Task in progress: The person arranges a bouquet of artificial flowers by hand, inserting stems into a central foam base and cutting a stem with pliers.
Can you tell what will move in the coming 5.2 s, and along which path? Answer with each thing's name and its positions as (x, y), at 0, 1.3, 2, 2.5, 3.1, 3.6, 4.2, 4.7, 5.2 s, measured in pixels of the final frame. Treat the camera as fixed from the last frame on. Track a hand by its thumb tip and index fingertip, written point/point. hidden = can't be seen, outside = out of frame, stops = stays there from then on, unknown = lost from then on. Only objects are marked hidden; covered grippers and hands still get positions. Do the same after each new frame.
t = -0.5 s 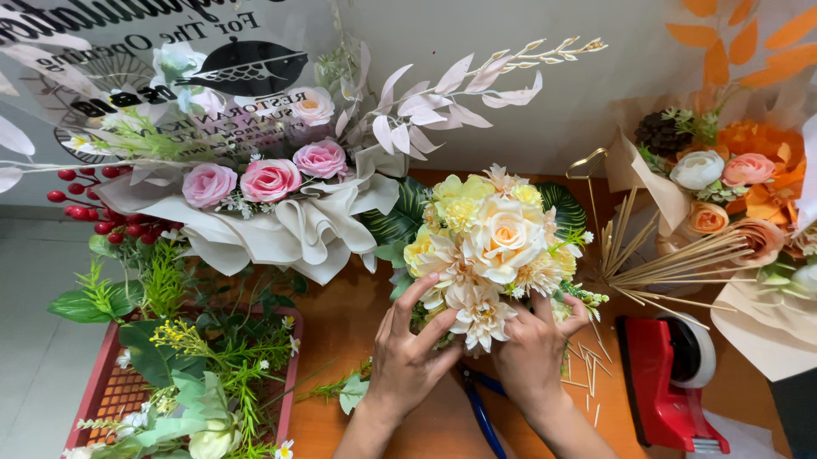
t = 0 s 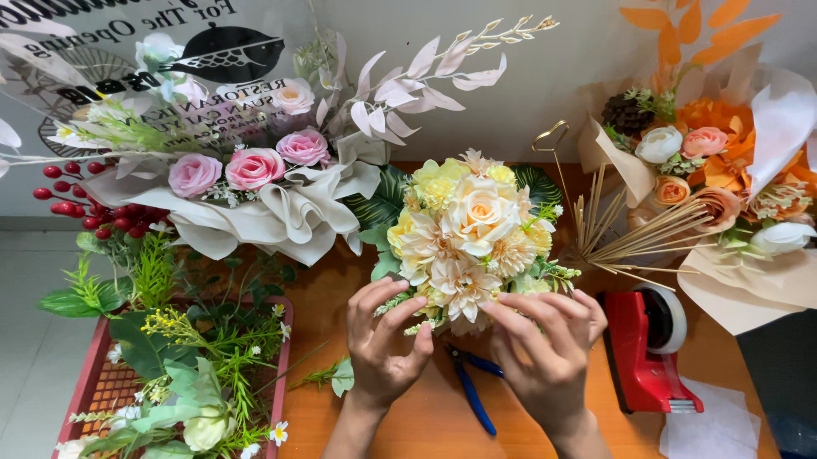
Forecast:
green eucalyptus stem: hidden hidden hidden hidden (243, 296) (243, 296) (243, 296) (233, 300) (327, 297)
left hand: (427, 321)/(423, 302) (389, 296)/(386, 270) (403, 303)/(405, 289) (386, 289)/(400, 262) (233, 380)/(241, 351) outside/(108, 436) (218, 386)/(206, 346) (214, 380)/(209, 349) (198, 392)/(201, 384)
right hand: (499, 317)/(485, 308) (552, 313)/(565, 298) (503, 313)/(499, 300) (490, 305)/(484, 292) (451, 304)/(443, 292) (278, 325)/(276, 282) (284, 293)/(285, 281) (272, 303)/(254, 279) (325, 347)/(304, 319)

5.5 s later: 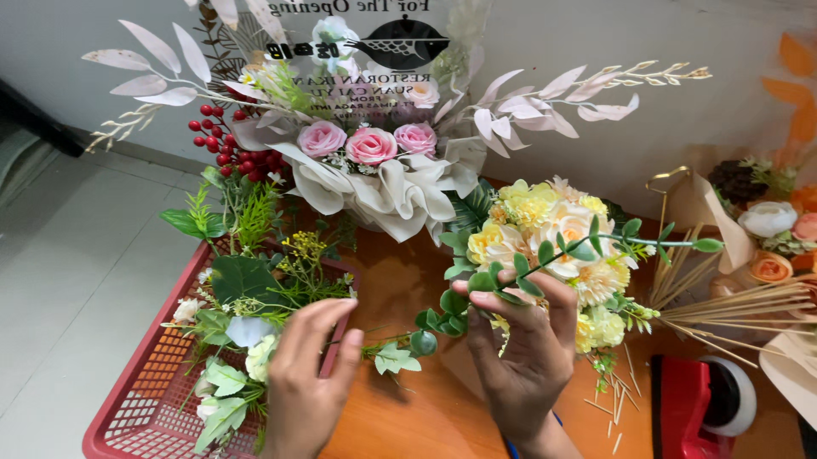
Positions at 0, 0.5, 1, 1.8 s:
green eucalyptus stem: (543, 264) (554, 248) (605, 243) outside
left hand: (354, 332)/(353, 302) (476, 372)/(484, 367) (515, 386)/(515, 375) (509, 302)/(481, 253)
right hand: (475, 309)/(477, 299) (545, 364)/(601, 321) (516, 367)/(512, 363) (706, 275)/(703, 267)

